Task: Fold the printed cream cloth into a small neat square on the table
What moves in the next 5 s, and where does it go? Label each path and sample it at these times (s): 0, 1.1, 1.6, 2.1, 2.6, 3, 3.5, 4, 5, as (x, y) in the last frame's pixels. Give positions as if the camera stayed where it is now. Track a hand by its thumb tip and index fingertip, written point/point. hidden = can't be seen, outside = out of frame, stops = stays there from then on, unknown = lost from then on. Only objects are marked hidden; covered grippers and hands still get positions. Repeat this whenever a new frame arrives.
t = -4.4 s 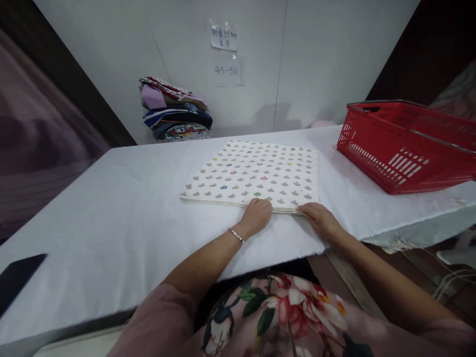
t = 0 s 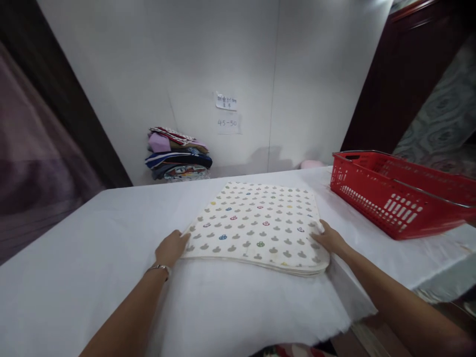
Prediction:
cream mushroom-print cloth: (260, 221) (263, 229) (261, 232) (257, 234) (249, 225) (250, 219) (254, 227) stops
left hand: (188, 233)/(183, 241) (185, 245)/(177, 255) unknown
right hand: (312, 234)/(317, 221) (326, 252)/(334, 240) (312, 209)/(321, 207) (295, 190)/(299, 184) unknown

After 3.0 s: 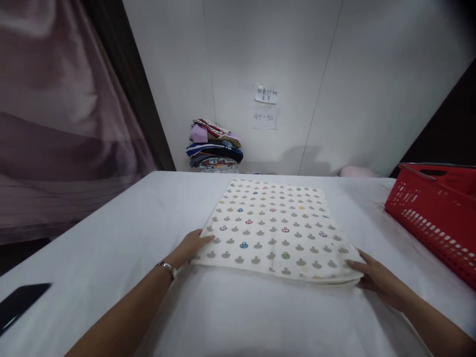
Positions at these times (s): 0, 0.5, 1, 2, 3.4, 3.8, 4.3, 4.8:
cream mushroom-print cloth: (275, 226) (279, 237) (280, 237) (282, 235) (271, 235) stops
left hand: (215, 236)/(211, 237) (204, 264)/(199, 256) (211, 276)/(214, 268) (260, 286)/(262, 285) (265, 291)/(268, 287) (230, 287)/(238, 282) (213, 259)/(214, 256) (208, 256)/(205, 254)
right hand: (345, 259)/(347, 247) (359, 285)/(368, 262) (357, 297)/(348, 278) (299, 294)/(292, 287) (315, 302)/(300, 293) (397, 315)/(382, 301) (376, 289)/(381, 303) (369, 278)/(378, 291)

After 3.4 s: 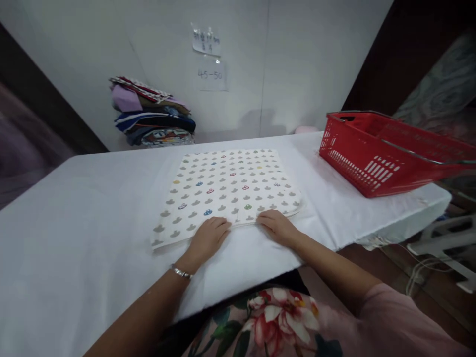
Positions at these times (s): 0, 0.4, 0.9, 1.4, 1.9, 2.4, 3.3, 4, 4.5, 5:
cream mushroom-print cloth: (227, 188) (228, 188) (228, 188) (228, 188) (227, 190) (230, 191) (230, 196) (231, 182) (237, 180) (238, 178)
left hand: (227, 230)/(231, 228) (197, 237)/(204, 232) (175, 222)/(177, 221) (171, 222)/(168, 222) (170, 222)/(169, 222) (165, 224)/(159, 220) (145, 238)/(142, 231) (122, 197)/(127, 193) (181, 168)/(179, 168) (187, 159)/(184, 162)
right hand: (264, 224)/(255, 223) (313, 214)/(307, 210) (303, 204)/(306, 212) (299, 199)/(305, 205) (300, 207)/(304, 209) (296, 208)/(302, 212) (306, 211)/(308, 203) (311, 194)/(312, 183) (279, 162)/(281, 164) (275, 156)/(275, 157)

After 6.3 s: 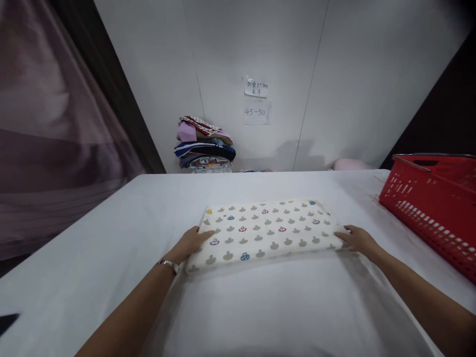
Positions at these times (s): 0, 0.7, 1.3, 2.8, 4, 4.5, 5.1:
cream mushroom-print cloth: (266, 232) (278, 247) (292, 241) (281, 247) (271, 244) (273, 248) (279, 248)
left hand: (213, 230)/(205, 232) (230, 278)/(216, 257) (219, 237)/(206, 232) (221, 237)/(221, 235) unknown
right hand: (335, 230)/(341, 227) (352, 225)/(353, 218) (274, 270)/(267, 259) (224, 234)/(227, 237) (353, 224)/(352, 217) (343, 221)/(343, 216) (345, 215)/(346, 212)

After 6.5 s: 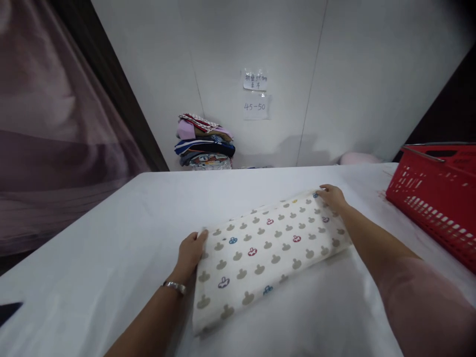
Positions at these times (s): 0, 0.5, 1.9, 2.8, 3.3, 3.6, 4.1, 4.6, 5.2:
cream mushroom-print cloth: (269, 252) (266, 251) (266, 252) (262, 249) (263, 249) (287, 247) (288, 244) (288, 250) (286, 253)
left hand: (207, 231)/(204, 244) (209, 231)/(205, 244) (248, 218)/(248, 218) (235, 221)/(232, 223) (230, 222)/(225, 229) (245, 237)/(237, 242) (234, 241)/(229, 240) (236, 249)/(232, 246) (232, 256)/(239, 246)
right hand: (317, 192)/(319, 188) (313, 194)/(315, 192) (280, 204)/(275, 203) (319, 212)/(319, 205) (337, 215)/(341, 216) (338, 189)/(339, 184) (284, 240)/(280, 232) (268, 221)/(261, 217) (267, 218)/(264, 217)

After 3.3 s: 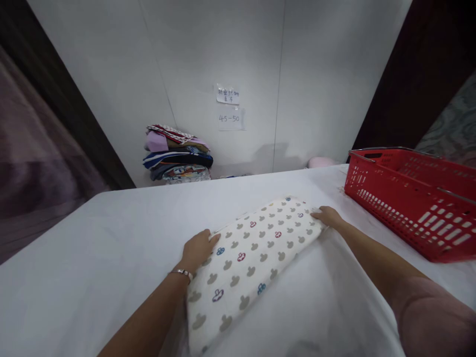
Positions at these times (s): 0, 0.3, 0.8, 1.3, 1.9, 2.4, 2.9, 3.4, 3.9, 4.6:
cream mushroom-print cloth: (251, 256) (274, 250) (275, 246) (276, 252) (274, 255) (273, 252) (273, 243) (271, 247) (272, 251) (274, 247)
left hand: (217, 234)/(211, 243) (234, 247)/(226, 254) (223, 254)/(218, 253) (225, 261)/(221, 259) (222, 269)/(228, 257) (218, 264)/(221, 256) (216, 262)/(218, 247) (218, 259)/(220, 252) (208, 256)/(207, 266) (209, 271)/(209, 271)
right hand: (311, 213)/(315, 213) (310, 191)/(310, 186) (271, 243)/(266, 236) (254, 227)/(247, 225) (253, 224)/(249, 225) (248, 223)/(243, 218) (237, 252)/(238, 235) (240, 349)/(230, 312) (261, 353)/(246, 319) (218, 283)/(221, 273)

